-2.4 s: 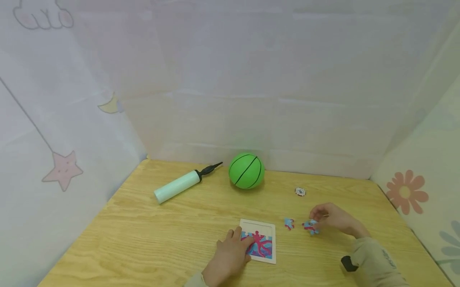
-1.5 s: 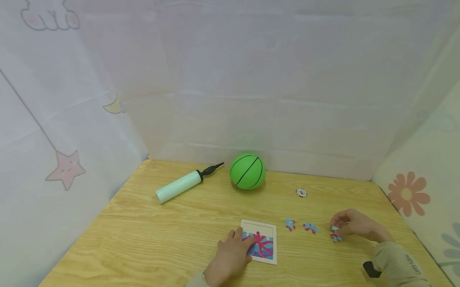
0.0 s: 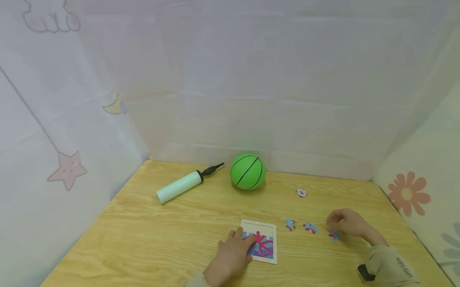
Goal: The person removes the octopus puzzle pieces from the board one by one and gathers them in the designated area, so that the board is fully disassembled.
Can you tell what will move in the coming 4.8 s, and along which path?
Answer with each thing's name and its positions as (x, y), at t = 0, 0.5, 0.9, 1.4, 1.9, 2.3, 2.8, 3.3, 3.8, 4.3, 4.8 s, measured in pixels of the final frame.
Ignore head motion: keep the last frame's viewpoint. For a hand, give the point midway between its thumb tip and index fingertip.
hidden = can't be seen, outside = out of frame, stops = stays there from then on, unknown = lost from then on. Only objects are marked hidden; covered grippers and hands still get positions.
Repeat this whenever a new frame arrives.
left hand: (248, 250) (247, 251) (247, 257) stops
right hand: (322, 224) (304, 220) (277, 225) (249, 232) (241, 231) stops

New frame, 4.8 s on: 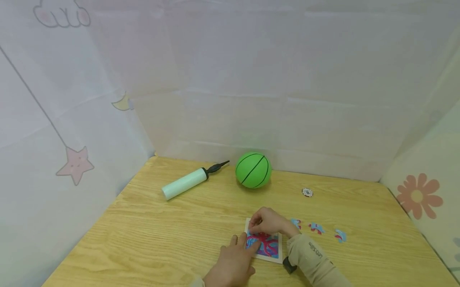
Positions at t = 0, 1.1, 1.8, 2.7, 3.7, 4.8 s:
blue edge puzzle piece with a pink tentacle: (252, 238) (252, 237) (259, 230) (286, 230) (300, 242) (300, 247)
right hand: (244, 231) (245, 231) (251, 223) (279, 224) (292, 238) (289, 240)

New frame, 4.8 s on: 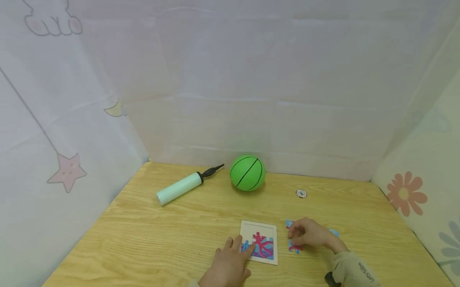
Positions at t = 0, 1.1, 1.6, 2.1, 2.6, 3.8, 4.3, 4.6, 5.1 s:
right hand: (284, 241) (260, 229) (250, 228) (248, 231) (249, 233) (250, 233) (251, 233) (250, 233) (255, 228)

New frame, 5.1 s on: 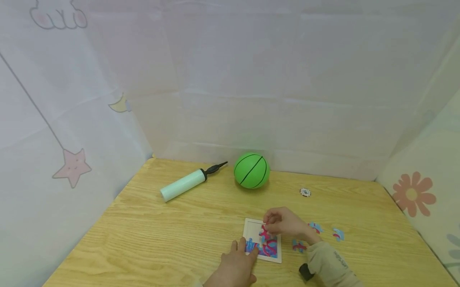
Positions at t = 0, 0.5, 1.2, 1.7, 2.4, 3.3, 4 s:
mostly pink puzzle piece with the octopus body: (265, 234) (278, 231) (303, 236) (317, 246) (321, 251) (321, 245) (321, 245)
right hand: (259, 226) (272, 225) (297, 229) (310, 237) (310, 242) (301, 237) (262, 234)

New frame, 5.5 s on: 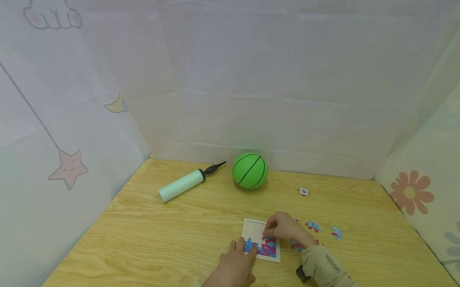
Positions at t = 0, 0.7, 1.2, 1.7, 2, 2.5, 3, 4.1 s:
blue edge puzzle piece with a pink curve: (270, 241) (270, 239) (270, 241) (270, 240) (270, 239) (275, 237) (293, 237) (332, 243)
right hand: (259, 234) (258, 232) (260, 235) (261, 237) (262, 234) (268, 231) (286, 231) (325, 238)

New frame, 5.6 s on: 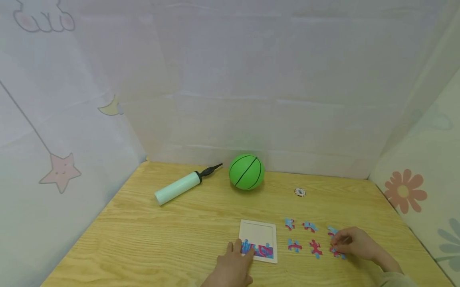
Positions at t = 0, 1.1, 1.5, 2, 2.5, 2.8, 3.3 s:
right hand: (328, 247) (323, 239) (296, 240) (266, 236) (245, 232) (241, 232) (241, 236)

